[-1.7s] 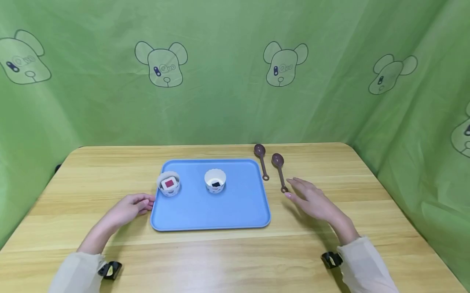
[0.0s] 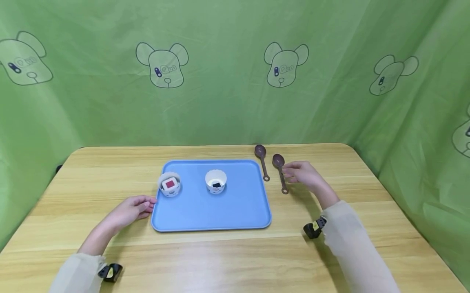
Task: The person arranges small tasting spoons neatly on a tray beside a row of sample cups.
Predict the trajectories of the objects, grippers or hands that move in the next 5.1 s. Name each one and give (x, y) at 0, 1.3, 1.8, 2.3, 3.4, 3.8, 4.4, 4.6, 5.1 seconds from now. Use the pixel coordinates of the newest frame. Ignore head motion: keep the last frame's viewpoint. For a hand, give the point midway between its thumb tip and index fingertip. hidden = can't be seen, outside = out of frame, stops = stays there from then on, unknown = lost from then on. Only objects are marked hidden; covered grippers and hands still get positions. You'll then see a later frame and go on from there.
brown plastic spoon: (281, 173) (281, 173) (280, 174) (280, 175) (278, 168) (276, 166) (268, 163) (266, 164) (259, 164)
right hand: (294, 168) (292, 172) (292, 171) (292, 172) (291, 166) (289, 164) (282, 161) (279, 162) (272, 162)

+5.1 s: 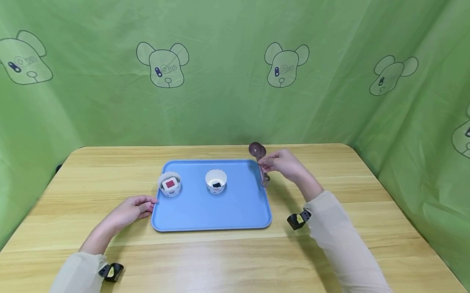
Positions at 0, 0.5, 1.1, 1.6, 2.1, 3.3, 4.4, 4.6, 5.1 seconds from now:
brown plastic spoon: (259, 164) (252, 163) (245, 163) (240, 163) (237, 163) (222, 166) (211, 170) (210, 171) (207, 174)
right hand: (272, 162) (265, 162) (258, 161) (252, 160) (248, 160) (235, 163) (224, 168) (224, 168) (219, 172)

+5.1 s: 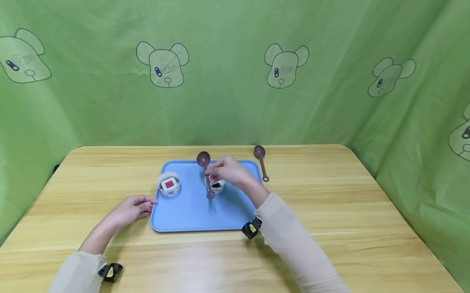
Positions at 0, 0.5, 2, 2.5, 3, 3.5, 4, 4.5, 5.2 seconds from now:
brown plastic spoon: (206, 174) (203, 177) (191, 185) (189, 188) stops
right hand: (219, 172) (216, 174) (204, 182) (202, 186) (201, 189) (201, 191) (201, 192) (202, 191) (207, 182)

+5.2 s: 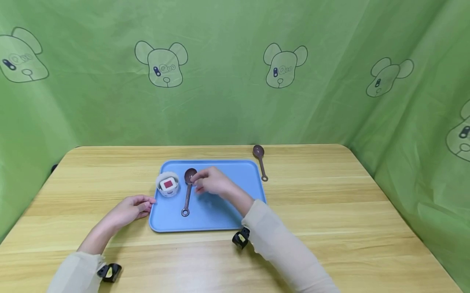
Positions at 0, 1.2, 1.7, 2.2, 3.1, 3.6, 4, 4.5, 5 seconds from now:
right hand: (206, 182) (227, 165) (236, 162) (247, 159) (262, 156) (267, 156) (271, 155) (274, 157) (276, 158)

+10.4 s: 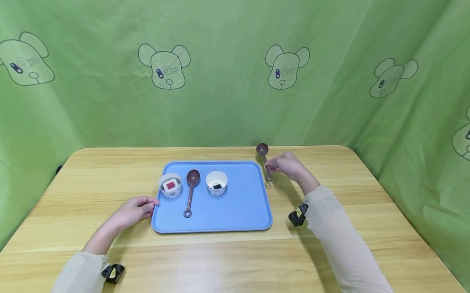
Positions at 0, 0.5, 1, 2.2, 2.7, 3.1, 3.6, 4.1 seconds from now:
brown plastic spoon: (265, 163) (261, 163) (258, 162) (254, 167) (252, 170) (250, 173) (245, 178) (242, 182)
right hand: (278, 163) (275, 164) (272, 164) (268, 169) (267, 172) (265, 175) (261, 180) (258, 185)

